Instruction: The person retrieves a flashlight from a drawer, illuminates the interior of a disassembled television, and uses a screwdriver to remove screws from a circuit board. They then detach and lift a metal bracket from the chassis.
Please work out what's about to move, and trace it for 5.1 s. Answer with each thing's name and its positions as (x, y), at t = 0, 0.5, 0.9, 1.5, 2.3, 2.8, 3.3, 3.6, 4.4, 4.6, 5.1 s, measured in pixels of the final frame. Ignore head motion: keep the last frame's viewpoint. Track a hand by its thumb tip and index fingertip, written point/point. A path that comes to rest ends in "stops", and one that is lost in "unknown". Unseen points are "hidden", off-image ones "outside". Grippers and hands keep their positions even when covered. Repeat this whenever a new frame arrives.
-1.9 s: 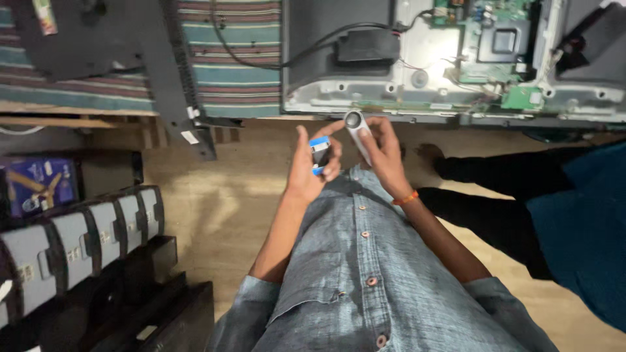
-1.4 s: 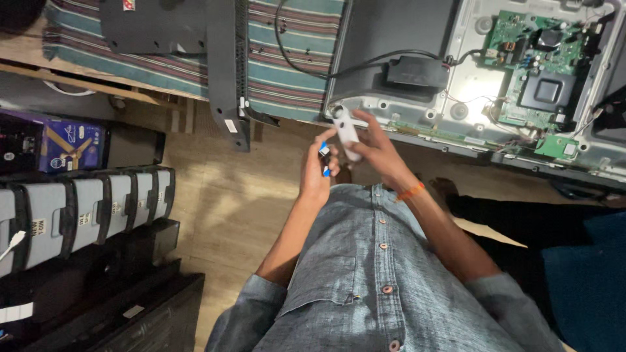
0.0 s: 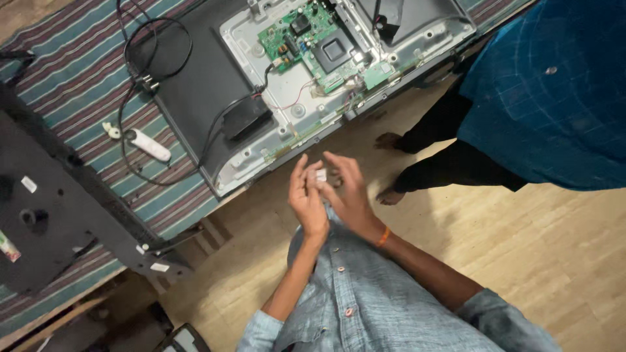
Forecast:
short flat ribbon cable: (326, 177) (373, 241) (376, 289) (429, 270) (363, 235) (304, 139) (284, 103) (285, 97) (305, 122) stops
left hand: (311, 174)/(306, 159) (370, 242)/(339, 200) (364, 281)/(351, 252) (380, 304)/(374, 309) (358, 239)/(357, 229) (294, 144)/(300, 145) (276, 105)/(279, 112) (282, 102)/(284, 106) (309, 137)/(300, 125) (308, 139)/(297, 125) (306, 137)/(301, 128)
right hand: (323, 184)/(329, 155) (372, 240)/(370, 233) (368, 293)/(367, 279) (428, 269)/(429, 259) (365, 234)/(364, 225) (308, 132)/(305, 129) (286, 95)/(284, 96) (293, 85)/(292, 98) (312, 127)/(315, 135) (312, 130)/(314, 135) (311, 129)/(307, 125)

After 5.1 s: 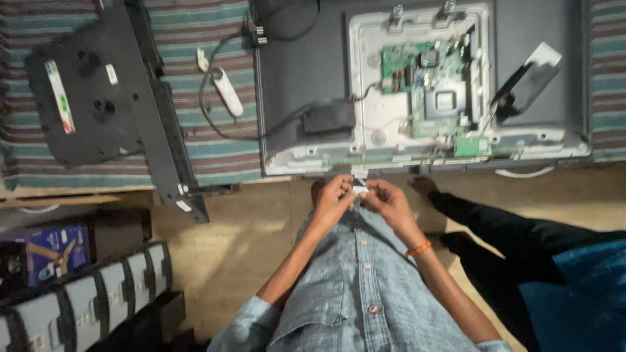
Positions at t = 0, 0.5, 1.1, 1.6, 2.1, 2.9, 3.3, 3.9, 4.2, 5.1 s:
short flat ribbon cable: (359, 181) (360, 169) (334, 163) (339, 171) (329, 180) (325, 193) (345, 193) (388, 215) (380, 210) (397, 213)
wooden drawer with metal handle: (523, 172) (523, 172) (523, 172) (523, 172) (523, 172) (510, 158) (521, 164) (517, 198) (517, 212) (520, 199)
left hand: (354, 193)/(354, 181) (354, 170)/(352, 167) (336, 162)/(334, 175) (342, 171)/(340, 181) (332, 180)/(334, 189) (326, 195)/(328, 201) (347, 195)/(348, 199) (390, 218)/(390, 219) (384, 214)/(383, 216) (401, 217)/(398, 223)
right hand: (364, 194)/(362, 186) (367, 181)/(366, 175) (385, 191)/(385, 186) (431, 201)/(427, 199) (524, 198)/(505, 190) (530, 150)/(514, 145) (526, 153)/(498, 160) (514, 217)/(510, 217) (536, 241)/(553, 246) (520, 217)/(535, 214)

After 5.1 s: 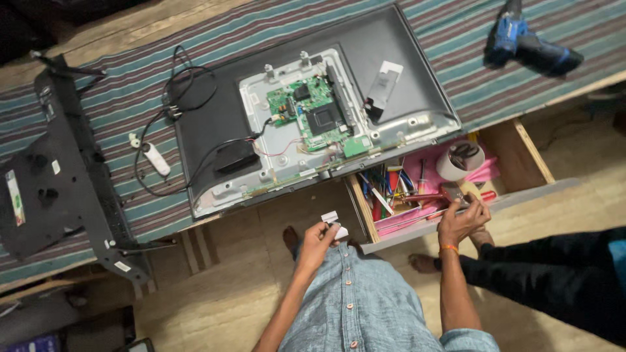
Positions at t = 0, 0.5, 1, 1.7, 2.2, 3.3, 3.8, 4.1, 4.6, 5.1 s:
short flat ribbon cable: (334, 225) (333, 222) (339, 221) (326, 213) (325, 223) (335, 220) (335, 220) (334, 218) (339, 214) (338, 214)
wooden drawer with metal handle: (452, 184) (449, 161) (420, 153) stops
left hand: (336, 227)/(339, 234) (337, 224)/(339, 230) (341, 225)/(343, 231) (331, 216)/(335, 226) (335, 223)/(337, 231) (349, 234)/(346, 234) (343, 233)/(342, 232) stops
right hand: (458, 200)/(471, 193) (449, 168)/(472, 160) (389, 224)/(388, 223) (367, 207)/(364, 210) (341, 231)/(339, 234) (352, 227)/(348, 222) stops

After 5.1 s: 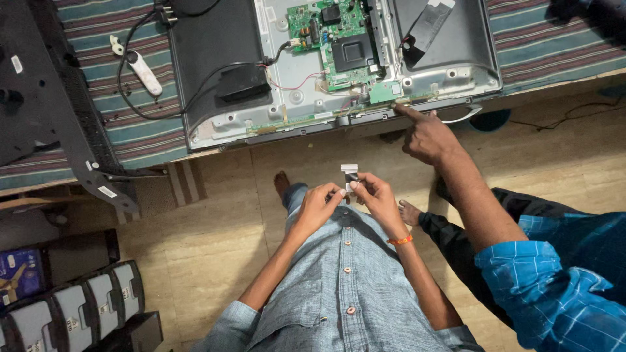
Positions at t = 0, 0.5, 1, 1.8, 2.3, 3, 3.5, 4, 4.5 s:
short flat ribbon cable: (350, 177) (351, 176) (350, 177) (358, 178) (429, 133) (510, 38) stops
wooden drawer with metal handle: (458, 114) (458, 114) (458, 114) (458, 114) (458, 114) (458, 114) (458, 114) (458, 114) (444, 151)
left hand: (343, 192)/(341, 194) (346, 194)/(343, 196) (349, 193)/(346, 195) (348, 194)/(346, 195) (320, 195)/(316, 198) (327, 184)/(323, 186) (323, 179)/(320, 181) (322, 177)/(318, 179) (354, 169)/(334, 156)
right hand: (354, 185)/(350, 179) (353, 185)/(350, 178) (353, 185)/(351, 178) (358, 183)/(357, 176) (423, 150)/(433, 137) (460, 95)/(464, 92) (403, 115)/(412, 103) (450, 139)/(440, 137) (502, 131)/(469, 114)

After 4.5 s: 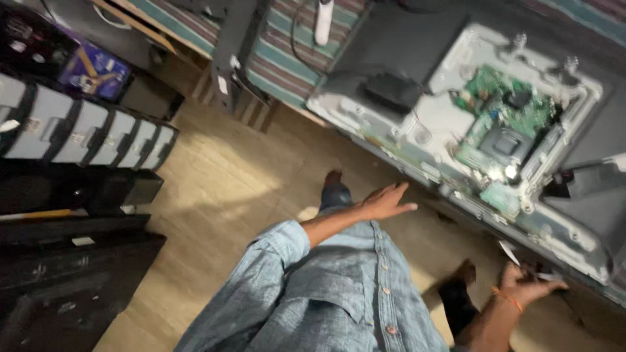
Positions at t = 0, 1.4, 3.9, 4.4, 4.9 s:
wooden drawer with metal handle: (523, 264) (513, 218) stops
left hand: (414, 208)/(406, 183) (417, 271)/(428, 247) (328, 109)/(336, 92) (337, 93)/(336, 81) (332, 98)/(333, 79)
right hand: (589, 293)/(565, 251) (487, 278)/(484, 274) (302, 49)/(314, 57) (299, 80)/(312, 67) (311, 79)/(312, 63)

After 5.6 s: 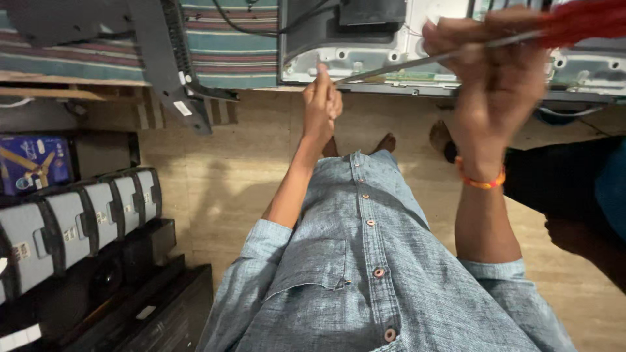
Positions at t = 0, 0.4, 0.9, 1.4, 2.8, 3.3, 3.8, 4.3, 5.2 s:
red-handled screwdriver: (523, 37) (565, 64) (578, 70) (568, 78) (562, 82) (564, 85) (562, 80) (542, 76) (526, 76)
left hand: (317, 67)/(326, 93) (359, 67)/(360, 95) (380, 72)/(382, 95) (383, 76)/(383, 98) (388, 81)/(385, 99) (404, 81)/(405, 78) (435, 91)/(451, 79) (429, 91)/(455, 76) (446, 89)/(440, 74)
right hand: (474, 39)/(488, 17) (536, 60)/(540, 59) (544, 65)/(548, 66) (533, 72)/(537, 75) (527, 71)/(531, 73) (519, 74)/(532, 77) (498, 68)/(521, 77) (485, 74)/(497, 71) (473, 77)/(473, 68)

